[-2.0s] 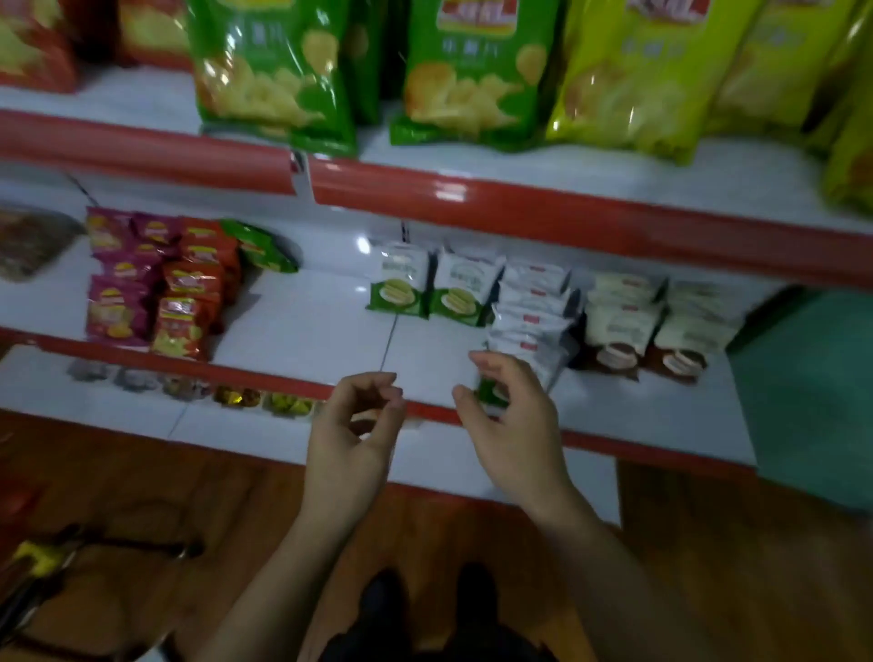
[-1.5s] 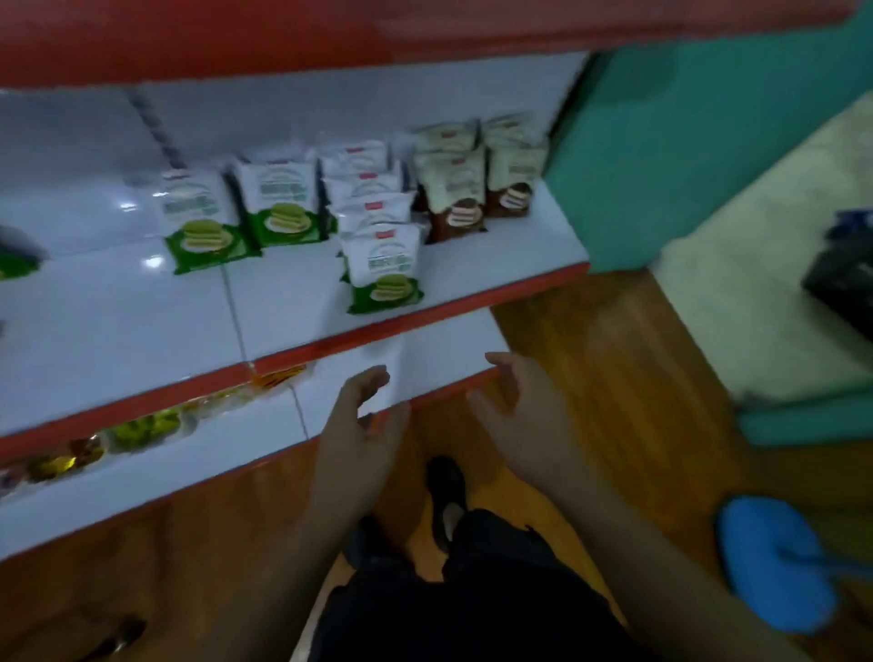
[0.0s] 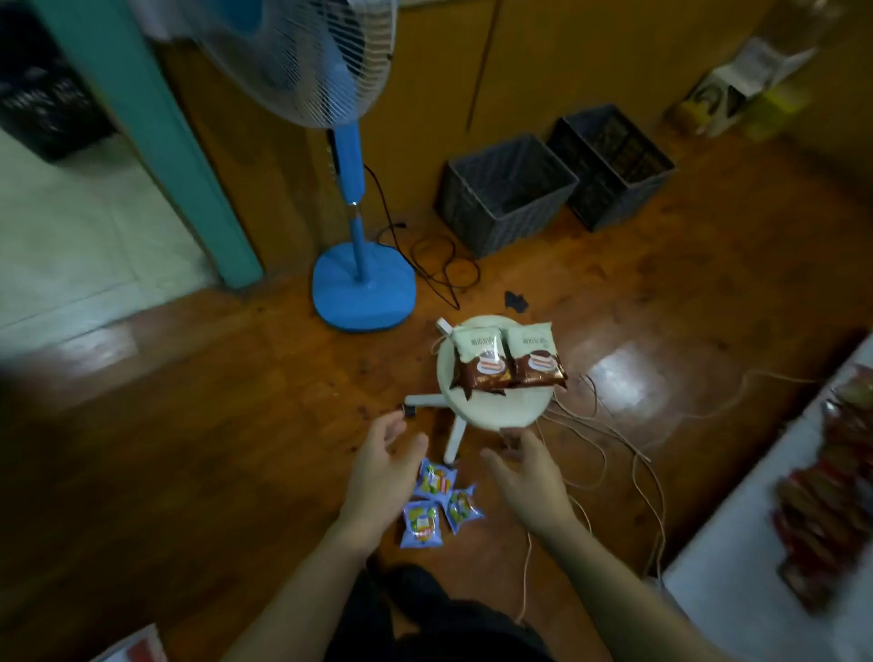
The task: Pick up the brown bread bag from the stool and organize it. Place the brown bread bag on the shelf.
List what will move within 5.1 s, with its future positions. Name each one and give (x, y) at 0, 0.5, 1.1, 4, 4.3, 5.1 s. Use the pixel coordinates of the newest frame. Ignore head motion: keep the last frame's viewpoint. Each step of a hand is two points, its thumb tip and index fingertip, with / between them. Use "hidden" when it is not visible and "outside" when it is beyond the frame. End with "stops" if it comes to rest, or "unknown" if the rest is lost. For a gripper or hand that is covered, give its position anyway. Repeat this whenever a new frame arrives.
brown and cream bread bag: (535, 356) (535, 356) (545, 353) (484, 315) (312, 530) outside
brown and cream bread bag: (482, 359) (482, 359) (488, 361) (375, 382) outside outside
left hand: (423, 429)/(403, 407) (440, 357)/(425, 350) (496, 348)/(453, 353) (435, 370)/(408, 361) outside unknown
right hand: (484, 450)/(500, 428) (488, 389)/(519, 381) (555, 335)/(570, 349) (512, 319)/(471, 305) (283, 613)/(278, 582) unknown

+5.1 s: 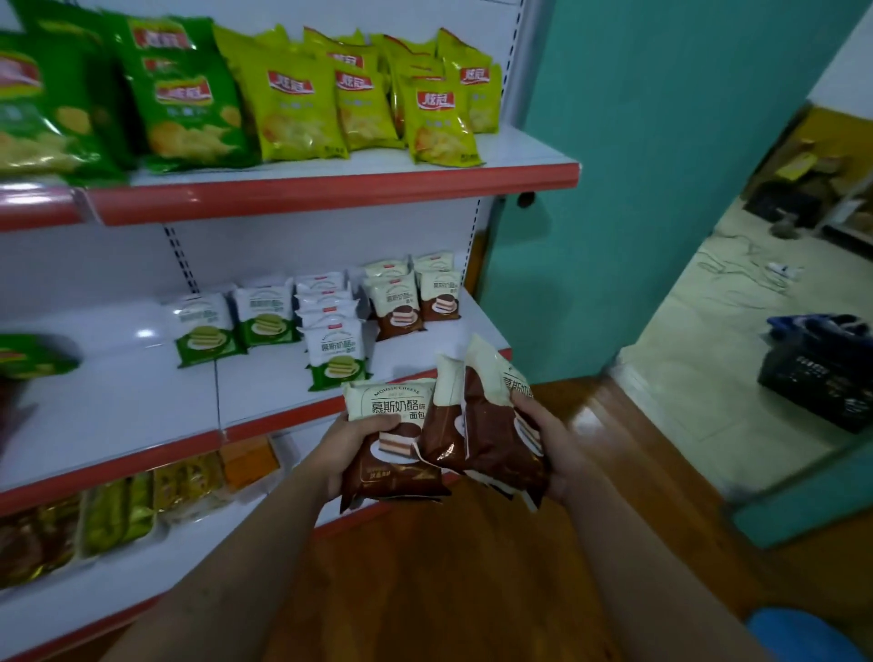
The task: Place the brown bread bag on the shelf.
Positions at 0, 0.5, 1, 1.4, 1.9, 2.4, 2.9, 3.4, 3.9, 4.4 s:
brown and cream bread bag: (503, 420) (508, 373) (498, 311) (481, 296) (460, 277) (410, 304) (407, 309) (418, 278) stops
brown and cream bread bag: (446, 416) (464, 368) (465, 321) (428, 323) (395, 315) (395, 351) (407, 355) (427, 314) (484, 280) (453, 297)
brown and cream bread bag: (391, 440) (415, 394) (426, 364) hidden hidden hidden hidden (388, 344) (424, 345) (426, 341)
left hand: (401, 427)/(400, 423) (424, 379)/(419, 381) (439, 357)/(450, 359) (399, 339)/(420, 354) (373, 326)/(386, 335) (359, 372)/(362, 386) (372, 377)/(373, 391) (408, 331)/(404, 336) (423, 333)/(419, 336) (425, 327)/(419, 332)
right hand: (502, 396)/(477, 409) (503, 360)/(483, 371) (488, 294)/(478, 308) (469, 284)/(456, 301) (471, 273)/(464, 277) (413, 303)/(415, 300) (407, 311)/(408, 304) (418, 301)/(418, 320) (488, 287)/(486, 286) (458, 300)/(461, 294)

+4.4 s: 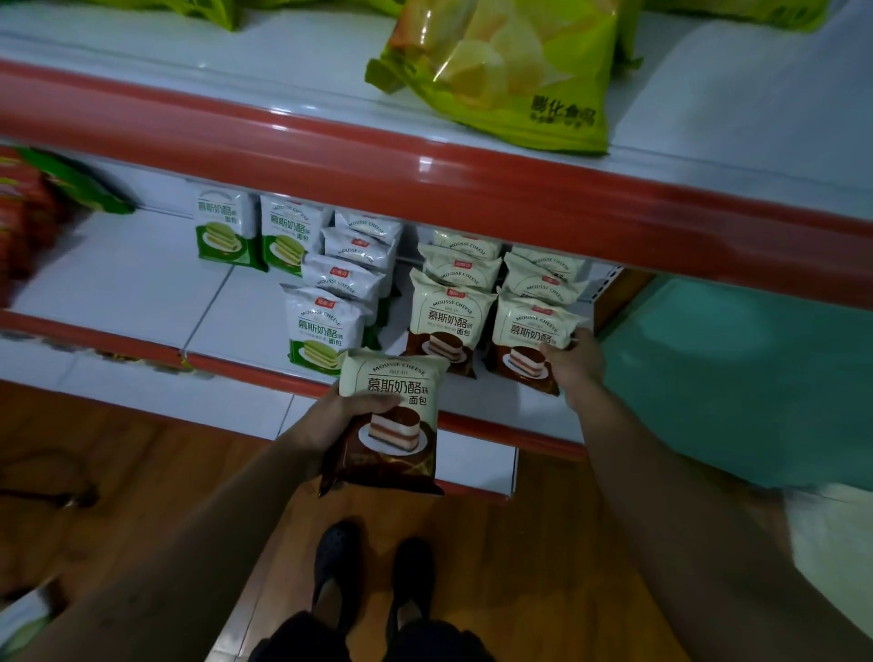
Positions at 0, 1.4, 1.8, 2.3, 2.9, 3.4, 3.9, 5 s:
brown and cream bread bag: (529, 343) (517, 330) stops
brown and cream bread bag: (390, 422) (420, 428) (476, 366) (438, 355) (430, 357) stops
brown and cream bread bag: hidden (364, 431) (346, 454) (329, 447) (337, 439) (418, 446) (547, 382) (519, 378)
left hand: (400, 400)/(406, 391) (340, 371)/(387, 394) (324, 418)/(335, 438) (306, 414)/(315, 428) (317, 402)/(324, 413) (405, 399)/(417, 412) (387, 406)/(388, 409) (394, 426)/(394, 423)
right hand: (542, 345)/(558, 335) (417, 429)/(417, 417) (475, 375)/(478, 374) (440, 366)/(459, 362) (447, 376)/(470, 371) (431, 449)/(432, 442) (559, 396)/(562, 386) (516, 397)/(562, 352)

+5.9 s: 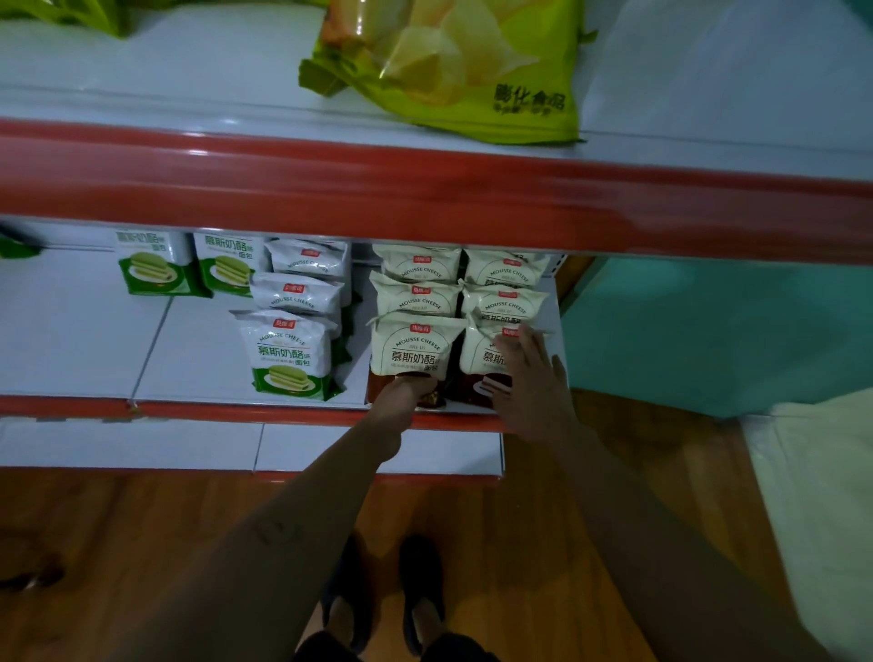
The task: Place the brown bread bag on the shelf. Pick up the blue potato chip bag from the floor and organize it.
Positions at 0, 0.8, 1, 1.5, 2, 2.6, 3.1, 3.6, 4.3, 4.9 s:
left hand: (436, 383)/(435, 375) (409, 420)/(414, 408) (394, 444)/(400, 424) (445, 545)/(465, 524) outside outside outside outside outside outside
right hand: (497, 391)/(502, 332) (465, 458)/(519, 421) (456, 495)/(517, 466) (510, 626)/(608, 641) outside outside outside outside outside outside

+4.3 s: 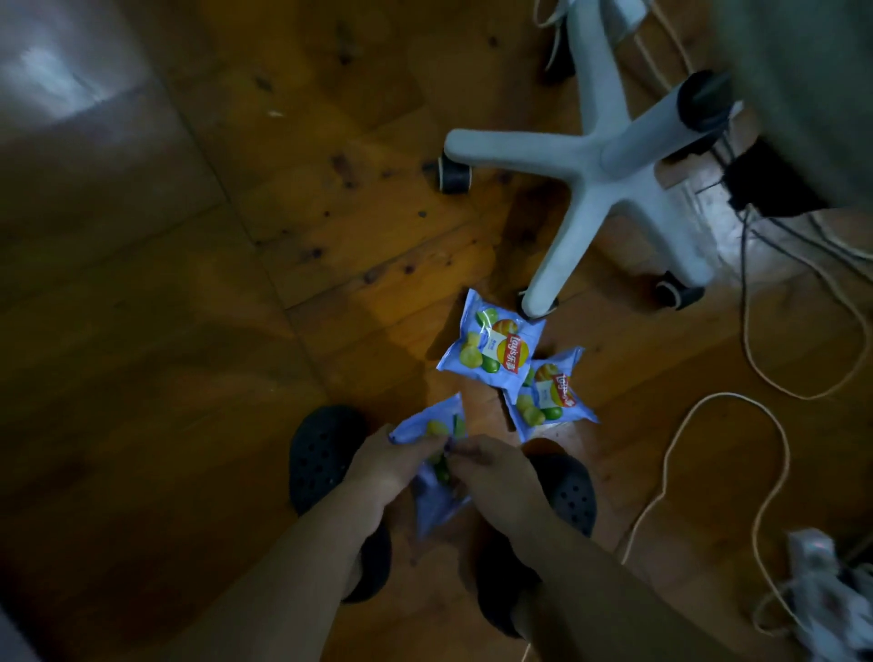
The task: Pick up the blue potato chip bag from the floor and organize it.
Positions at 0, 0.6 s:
bunch of blue Lay's chip bags: (436, 461) (463, 414)
left hand: (446, 427)/(432, 433) (467, 399)/(394, 352)
right hand: (446, 457)/(439, 453) (474, 414)/(490, 381)

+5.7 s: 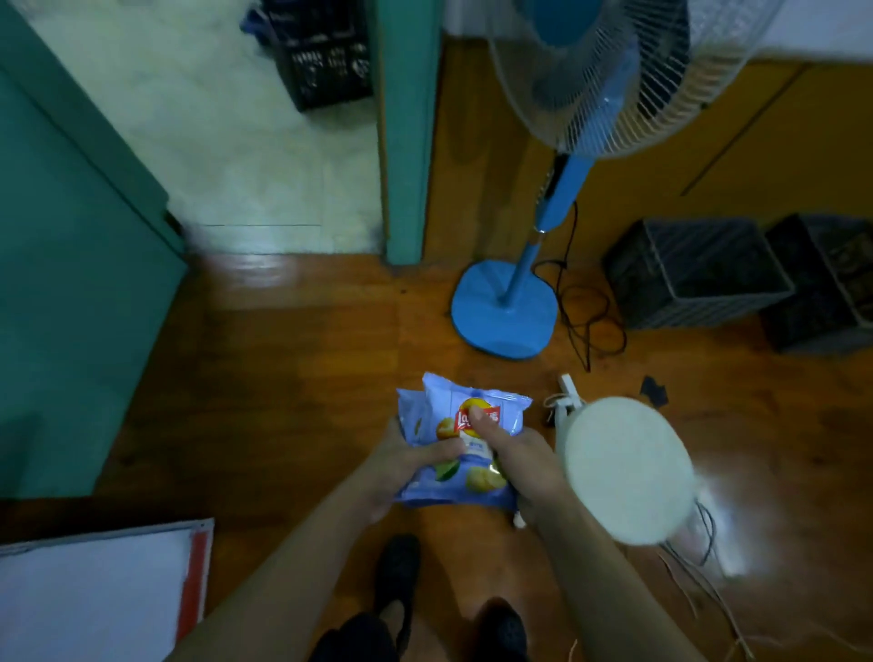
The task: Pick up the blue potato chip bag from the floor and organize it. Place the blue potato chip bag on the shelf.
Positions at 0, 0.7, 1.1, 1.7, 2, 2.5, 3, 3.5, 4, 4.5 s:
bunch of blue Lay's chip bags: (465, 442) (585, 455) (499, 563) hidden hidden hidden hidden hidden hidden hidden
left hand: (467, 451)/(457, 418) (609, 454)/(536, 399) (458, 567)/(380, 507) unknown
right hand: (464, 412)/(459, 435) (599, 467)/(550, 443) (514, 612)/(471, 570) unknown

